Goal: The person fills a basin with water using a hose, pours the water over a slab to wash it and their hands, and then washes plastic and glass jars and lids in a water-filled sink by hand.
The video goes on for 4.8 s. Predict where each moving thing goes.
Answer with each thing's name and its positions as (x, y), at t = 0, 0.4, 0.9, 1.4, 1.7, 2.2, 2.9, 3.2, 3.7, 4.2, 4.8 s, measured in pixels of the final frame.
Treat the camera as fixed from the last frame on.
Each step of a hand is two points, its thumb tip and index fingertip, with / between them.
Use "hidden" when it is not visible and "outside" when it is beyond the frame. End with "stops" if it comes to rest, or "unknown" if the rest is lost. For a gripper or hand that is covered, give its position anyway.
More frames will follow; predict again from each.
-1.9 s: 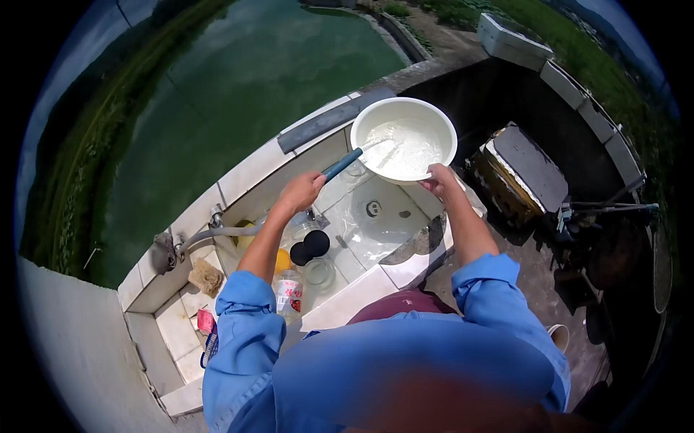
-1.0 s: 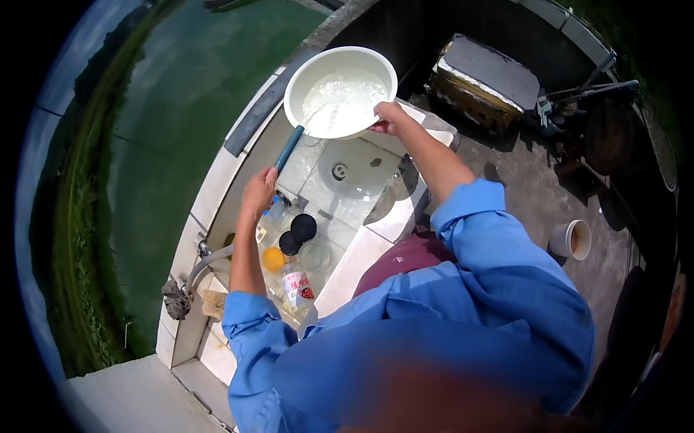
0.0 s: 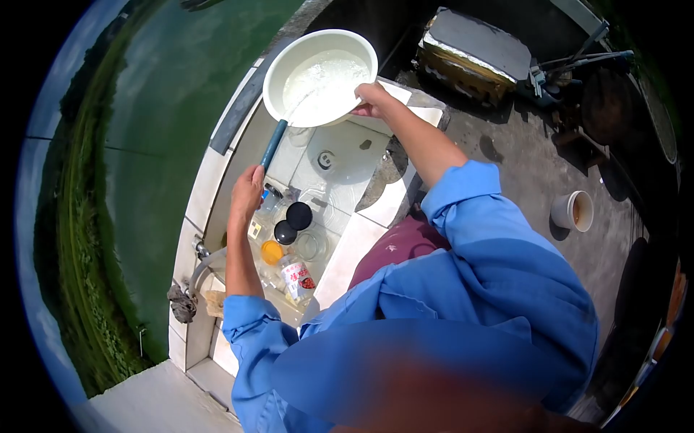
white plastic basin: (320, 78) (320, 78) (320, 78) (319, 79) (319, 78) (320, 78) (319, 79) (320, 78) (319, 80) (323, 78) (386, 66)
grey hose with blue nozzle: (272, 148) (270, 148) (275, 147) (274, 148) (275, 146) (273, 147) (272, 148) (279, 154) (322, 189) stops
left hand: (261, 166)/(265, 169) (261, 167)/(262, 170) (263, 168)/(269, 172) (263, 169)/(268, 173) (263, 169)/(267, 172) (264, 169)/(265, 171) (264, 170)/(264, 171) (270, 177)/(273, 179) (314, 202)/(310, 209) (298, 103)/(298, 109) (384, 103)/(368, 101)
right hand: (356, 94)/(353, 89) (354, 95)/(353, 90) (355, 95)/(351, 91) (354, 95)/(350, 91) (354, 93)/(349, 89) (354, 95)/(351, 91) (354, 95)/(351, 93) (355, 95)/(354, 92) (353, 97)/(352, 94) (355, 97)/(350, 94) (435, 85)/(417, 81)

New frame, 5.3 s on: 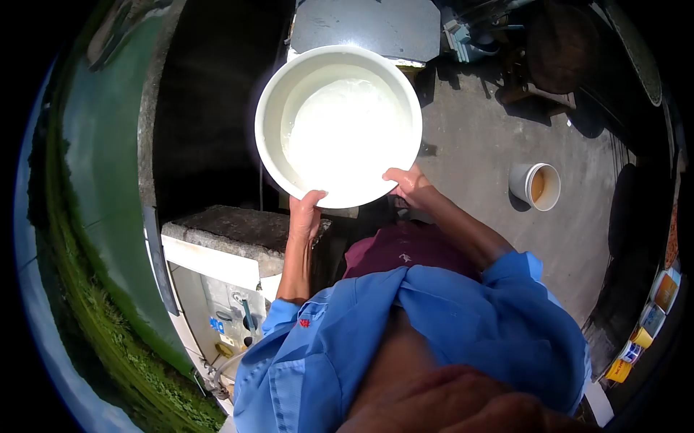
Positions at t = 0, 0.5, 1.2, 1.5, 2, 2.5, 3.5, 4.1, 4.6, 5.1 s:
white plastic basin: (338, 126) (411, 59) (409, 25) stops
clump of green leafy scraps: hidden hidden hidden hidden hidden hidden (290, 105) (282, 97) (252, 80) hidden
left hand: (322, 193)/(312, 169) (395, 97)/(395, 93) (408, 47)/(400, 47) (364, 86)/(363, 83) (295, 135)/(293, 133) (284, 108)/(280, 103) (287, 105)/(283, 105) (289, 100)/(282, 100) (238, 93)/(250, 90) (116, 136)/(118, 148)
right hand: (386, 176)/(378, 163) (439, 97)/(439, 96) (443, 40)/(443, 40) (438, 48)/(437, 47) (357, 100)/(354, 103) (332, 84)/(328, 87) (327, 86)/(325, 88) (327, 85)/(323, 86) (351, 104)/(349, 108) (370, 65)/(368, 69)

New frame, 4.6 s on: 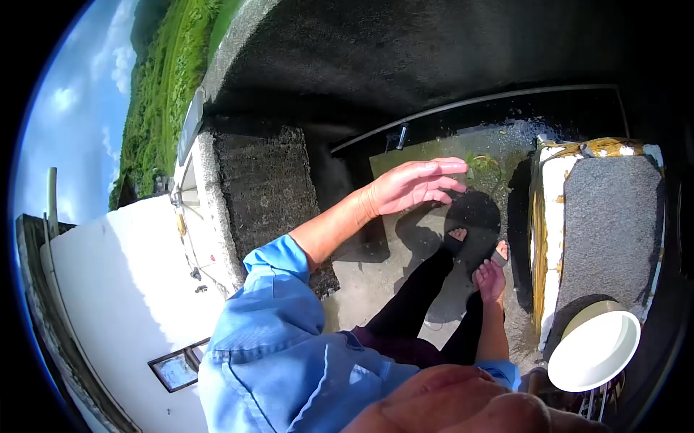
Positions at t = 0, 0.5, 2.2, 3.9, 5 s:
white plastic basin: (593, 346) (593, 346) (581, 388) hidden (560, 423)
left hand: (436, 160)/(462, 162) outside (615, 166)/(617, 142) unknown
right hand: (496, 264)/(494, 256) (509, 353)/(509, 344) (543, 421)/(544, 413) unknown

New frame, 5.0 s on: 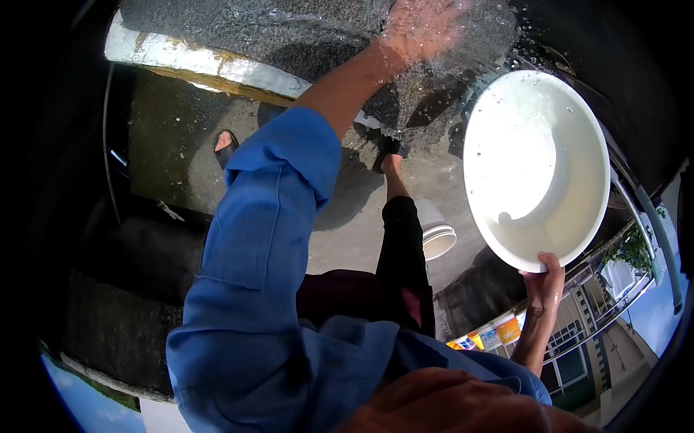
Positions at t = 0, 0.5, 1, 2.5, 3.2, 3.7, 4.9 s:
white plastic basin: (536, 171) (545, 166) (499, 63) (568, 81) (492, 33) hidden outside
left hand: (439, 27)/(452, 2) outside outside (484, 10)/outside outside (130, 217)/(104, 199) (254, 364)/(245, 359)
right hand: (543, 253)/(538, 239) (545, 248)/(540, 234) (550, 166)/(548, 144) (603, 118)/(604, 111) (521, 93)/(526, 79) unknown

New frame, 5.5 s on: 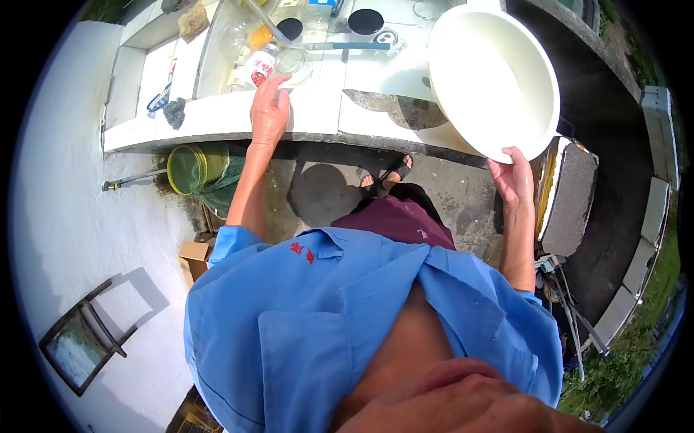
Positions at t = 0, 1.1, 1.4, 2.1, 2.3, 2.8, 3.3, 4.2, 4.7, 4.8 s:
white plastic basin: (493, 82) (485, 24) (471, 37) (443, 47) (437, 46) (446, 49) (452, 49) (429, 44) (430, 45) (435, 45)
grey hose with blue nozzle: (342, 45) (348, 5) (345, 10) (339, 10) (336, 13) (336, 12) (333, 14) (326, 16) (330, 18) (333, 13)
left hand: (283, 91)/(288, 78) (317, 16)/outside (310, 19)/(329, 2) (302, 18)/(319, 1) (299, 21)/(317, 4) (298, 22)/(317, 5) (296, 25)/(312, 8) (291, 29)/(307, 11) (293, 30)/(309, 11) (298, 26)/(314, 7)
right hand: (507, 147)/(499, 142) (486, 74)/(509, 80) (459, 82)/(480, 85) (450, 95)/(465, 99) (448, 93)/(459, 90) (449, 100)/(466, 96) (449, 102)/(458, 98) (442, 90)/(453, 84) (444, 94)/(456, 83) (448, 96)/(456, 86)

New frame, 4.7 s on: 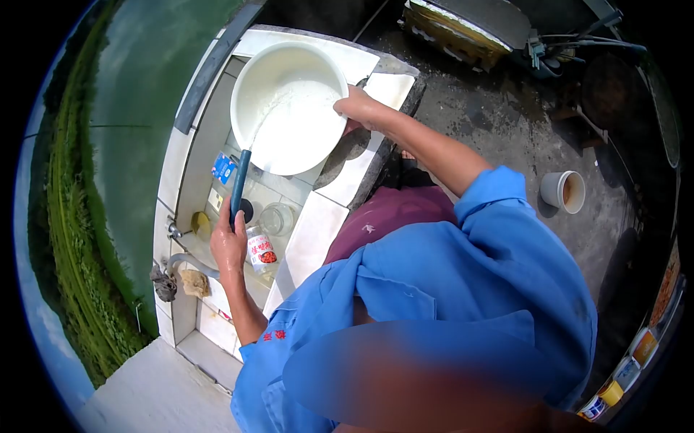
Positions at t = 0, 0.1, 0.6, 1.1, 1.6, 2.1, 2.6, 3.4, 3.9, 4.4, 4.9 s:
white plastic basin: (290, 108) (289, 105) (372, 13) outside (533, 10) outside (546, 5) (501, 1) (223, 198) (219, 303) (294, 90)
grey hose with blue nozzle: (240, 183) (237, 179) (226, 145) (236, 144) (271, 145) (272, 148) (281, 153) (270, 204) (264, 208) stops
left hand: (239, 215)/(228, 197) (237, 210)/(225, 192) (232, 174)/(219, 164) (241, 165)/(230, 170) (257, 169)/(249, 173) (262, 167)/(257, 167) (275, 171)/(269, 174) (272, 231)/(262, 223) (364, 330)/(354, 329) (368, 338)/(361, 334) (364, 335)/(353, 333)
right hand: (337, 110)/(331, 95) (339, 107)/(333, 95) (428, 32)/(419, 29) (497, 4)/(496, 6) (541, 14)/(552, 22) (531, 3)/(545, 9) (558, 13)/(567, 11) (533, 39)/(522, 33) (280, 159)/(278, 160) (254, 282)/(250, 273) (344, 109)/(342, 100)

